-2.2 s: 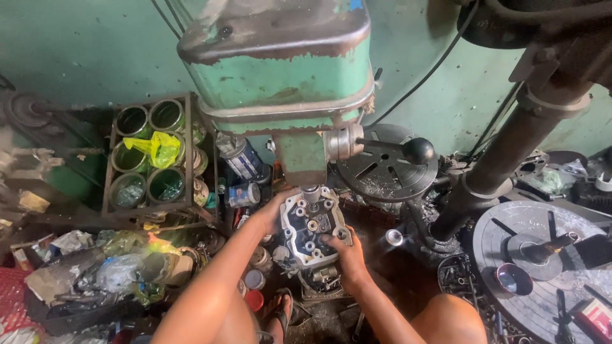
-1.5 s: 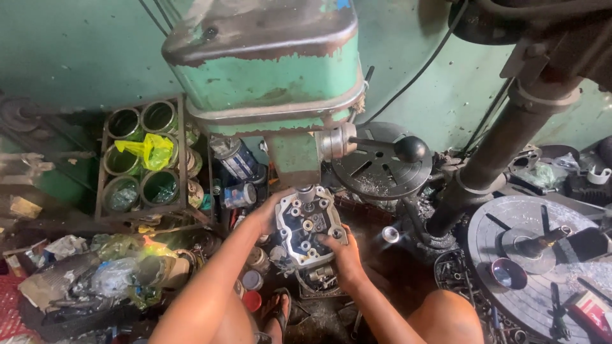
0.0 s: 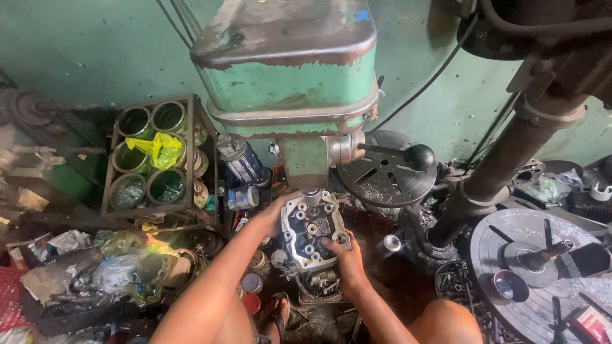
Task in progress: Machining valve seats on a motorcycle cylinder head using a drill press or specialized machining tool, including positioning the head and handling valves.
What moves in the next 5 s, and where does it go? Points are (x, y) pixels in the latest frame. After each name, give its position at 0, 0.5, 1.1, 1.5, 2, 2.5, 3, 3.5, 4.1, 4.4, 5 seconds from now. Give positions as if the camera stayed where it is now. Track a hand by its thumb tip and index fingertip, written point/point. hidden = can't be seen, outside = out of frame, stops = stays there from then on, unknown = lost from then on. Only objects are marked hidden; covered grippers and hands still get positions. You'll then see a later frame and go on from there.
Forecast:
right hand: (322, 241)/(330, 230) (323, 241)/(332, 232) (323, 242)/(331, 232) (322, 238)/(330, 231) (332, 232)/(333, 229) (335, 230)/(334, 229) (335, 230)/(334, 229) stops

